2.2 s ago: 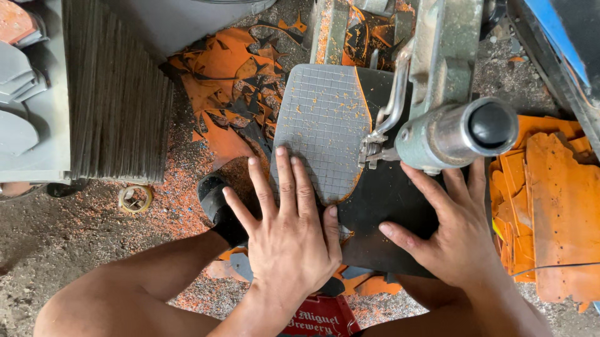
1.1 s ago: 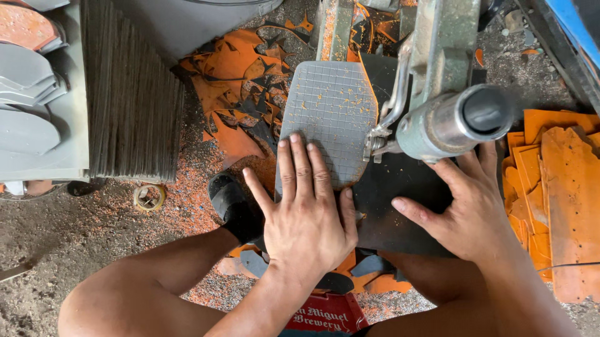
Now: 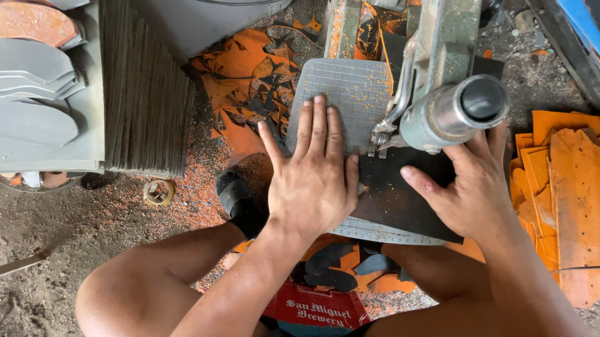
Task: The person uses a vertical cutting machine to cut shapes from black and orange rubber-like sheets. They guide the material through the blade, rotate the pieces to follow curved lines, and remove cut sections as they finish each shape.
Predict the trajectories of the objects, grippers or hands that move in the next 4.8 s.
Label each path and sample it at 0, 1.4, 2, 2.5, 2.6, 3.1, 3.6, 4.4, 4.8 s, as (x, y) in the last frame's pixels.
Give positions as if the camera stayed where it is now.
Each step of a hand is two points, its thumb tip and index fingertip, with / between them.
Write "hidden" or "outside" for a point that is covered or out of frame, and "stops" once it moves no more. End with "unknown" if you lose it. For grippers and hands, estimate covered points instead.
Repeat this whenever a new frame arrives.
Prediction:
black and orange rubber sheet: (408, 173) (403, 188) (403, 185) (412, 186) (412, 183) (414, 185) (385, 197) (356, 170) (350, 169)
left hand: (350, 157)/(326, 108) (367, 106)/(386, 85) (371, 92)/(395, 66) (358, 156)/(323, 105) (369, 182)/(329, 131) (372, 185)/(327, 135) (327, 167)/(329, 118) (362, 248)/(328, 195) (371, 249)/(354, 199)
right hand: (403, 177)/(423, 129) (384, 251)/(438, 171) (380, 239)/(437, 166) (431, 171)/(457, 128) (432, 164)/(456, 121) (429, 156)/(449, 110) (403, 232)/(440, 176) (374, 270)/(391, 218) (393, 236)/(389, 203)

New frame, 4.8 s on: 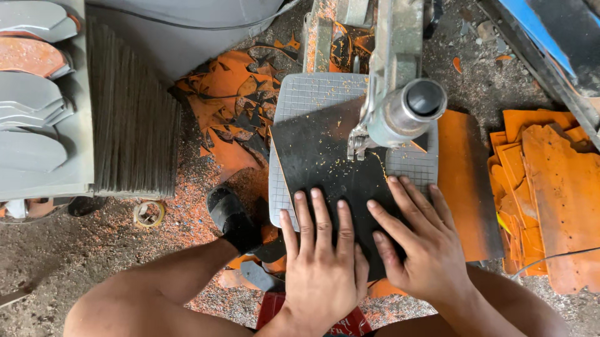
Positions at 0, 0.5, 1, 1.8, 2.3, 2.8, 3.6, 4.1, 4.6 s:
black and orange rubber sheet: (333, 173) (334, 160) (332, 152) (344, 168) (346, 167) (348, 162) (349, 146) (350, 142) (349, 135)
left hand: (358, 248)/(338, 201) (361, 234)/(340, 190) (366, 221)/(343, 177) (362, 251)/(328, 203) (351, 246)/(322, 200) (360, 251)/(329, 205) (334, 233)/(319, 181) (319, 218)/(319, 163) (322, 208)/(318, 155)
right hand: (377, 233)/(371, 202) (384, 219)/(377, 190) (389, 206)/(381, 178) (387, 194)/(382, 170) (377, 238)/(379, 170) (393, 248)/(384, 165) (368, 235)/(385, 162) (351, 228)/(382, 166) (354, 220)/(381, 158)

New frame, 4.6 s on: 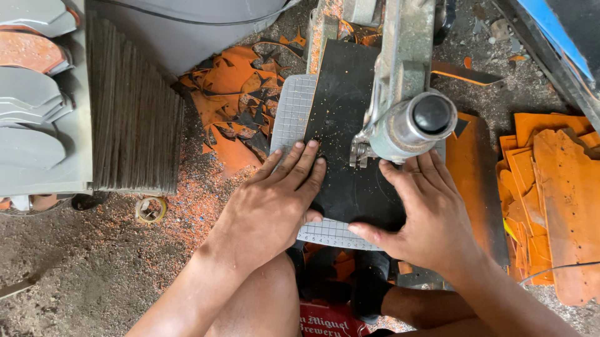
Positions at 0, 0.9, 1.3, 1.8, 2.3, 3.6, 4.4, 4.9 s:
black and orange rubber sheet: (352, 140) (348, 121) (350, 116) (356, 107) (369, 98) (376, 108) (453, 94) (464, 116)
left hand: (321, 215)/(319, 160) (325, 201)/(321, 143) (323, 195)/(323, 135) (319, 180)/(327, 123) (317, 168)/(329, 118) (326, 159)/(322, 130) (334, 129)/(335, 88) (347, 120)/(332, 83)
right hand: (354, 229)/(385, 166) (355, 211)/(380, 142) (355, 203)/(383, 140) (350, 191)/(386, 130) (345, 184)/(399, 117) (402, 188)/(398, 158) (383, 197)/(399, 155) (375, 194)/(399, 156)

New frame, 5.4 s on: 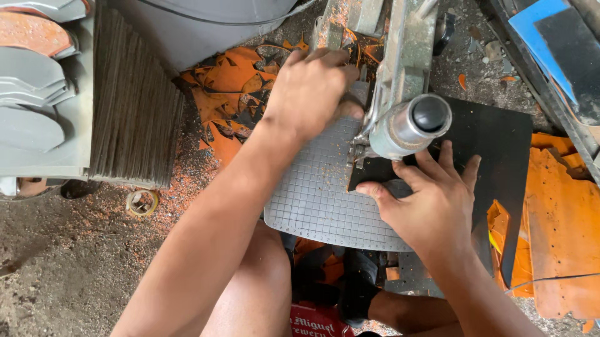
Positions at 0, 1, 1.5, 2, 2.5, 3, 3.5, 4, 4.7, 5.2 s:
black and orange rubber sheet: (459, 150) (422, 195) (412, 193) (415, 189) (418, 182) (463, 112) (325, 98) (310, 122) (327, 132) (328, 126)
left hand: (361, 110)/(351, 80) (336, 178)/(332, 170) (334, 164)/(328, 157) (336, 153)/(329, 145) (336, 144)/(333, 132) (325, 133)/(343, 113) (318, 191)/(321, 157) (324, 212)/(312, 167) (356, 236)/(332, 183) (346, 229)/(327, 173)
right hand: (360, 194)/(396, 169) (375, 213)/(429, 164) (372, 206)/(426, 157) (372, 196)/(427, 149) (375, 186)/(427, 144) (426, 136)/(431, 129) (405, 278)/(407, 269) (385, 250)/(385, 226) (401, 230)/(384, 214) (393, 224)/(376, 209)

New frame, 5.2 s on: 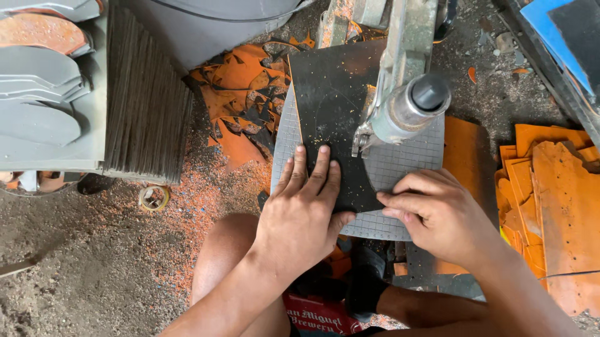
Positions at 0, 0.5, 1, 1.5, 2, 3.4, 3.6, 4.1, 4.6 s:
black and orange rubber sheet: (333, 117) (332, 117) (342, 116) (346, 108) (347, 100) (356, 80) (357, 80) (326, 74) (294, 86)
left hand: (351, 219)/(332, 164) (357, 224)/(339, 173) (331, 214)/(333, 159) (325, 208)/(336, 151) (332, 200)/(336, 143) (333, 172)/(342, 120) (336, 169)/(341, 115) (319, 184)/(333, 127) (317, 190)/(317, 140)
right hand: (398, 214)/(381, 199) (401, 217)/(388, 205) (372, 221)/(376, 204) (362, 218)/(377, 207) (367, 206)/(381, 196) (371, 180)/(387, 173) (372, 178)/(388, 169) (382, 164)/(396, 152) (382, 150)/(396, 132)

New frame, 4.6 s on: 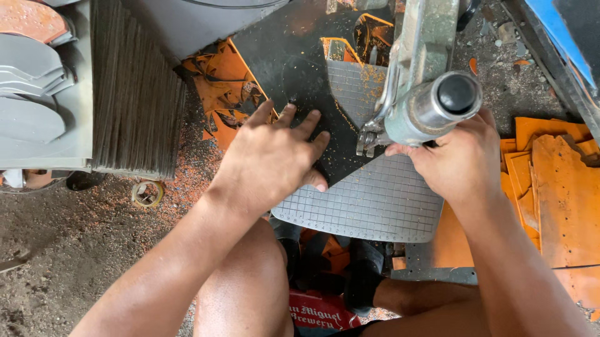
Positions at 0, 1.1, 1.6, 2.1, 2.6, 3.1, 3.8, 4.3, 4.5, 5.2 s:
black and orange rubber sheet: (295, 80) (275, 94) (273, 90) (264, 207) (325, 249) (312, 233) (309, 219) (310, 211) (309, 208) (307, 194)
left hand: (319, 190)/(320, 137) (341, 188)/(314, 138) (342, 171)/(312, 125) (353, 237)/(334, 205) (351, 335)/(337, 246) (339, 318)/(325, 240) (327, 297)/(314, 243) (326, 280)/(318, 234) (325, 273)/(321, 230) (321, 252)/(323, 214)
right hand: (387, 147)/(403, 129) (411, 107)/(426, 98) (408, 92)/(422, 95) (381, 224)/(380, 198) (385, 225)/(374, 200) (388, 212)/(373, 186) (391, 191)/(379, 173) (391, 180)/(387, 162) (390, 176)/(389, 156) (383, 168)/(386, 149)

